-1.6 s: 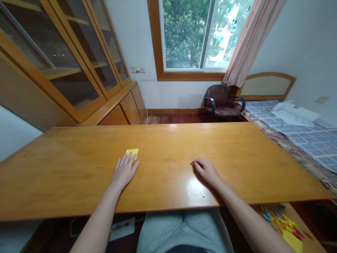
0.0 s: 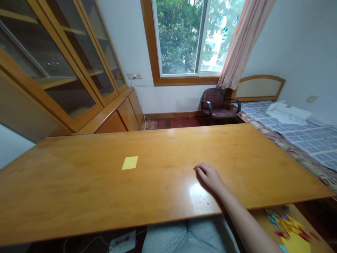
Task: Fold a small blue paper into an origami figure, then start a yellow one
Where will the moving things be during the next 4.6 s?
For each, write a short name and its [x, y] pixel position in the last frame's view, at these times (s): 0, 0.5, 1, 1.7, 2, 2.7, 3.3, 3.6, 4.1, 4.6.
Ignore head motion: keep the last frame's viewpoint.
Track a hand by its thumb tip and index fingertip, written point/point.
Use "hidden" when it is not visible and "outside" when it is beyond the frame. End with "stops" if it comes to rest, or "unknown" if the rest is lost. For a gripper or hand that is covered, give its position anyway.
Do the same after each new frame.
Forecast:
right hand: [199, 169]/[196, 170] [192, 171]/[187, 166] [174, 165]/[170, 161] [184, 160]/[179, 154] [188, 157]/[183, 151] [193, 156]/[189, 148] [199, 154]/[196, 147] [200, 155]/[197, 148] [206, 162]/[204, 157] [208, 172]/[206, 164]

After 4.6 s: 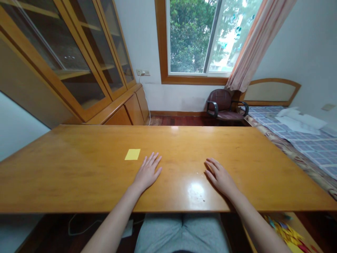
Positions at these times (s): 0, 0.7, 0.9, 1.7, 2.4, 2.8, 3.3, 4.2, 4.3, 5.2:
right hand: [207, 171]/[205, 164] [208, 171]/[206, 164] [207, 171]/[206, 164] [187, 169]/[186, 154] [179, 170]/[178, 154] [178, 169]/[178, 154] unknown

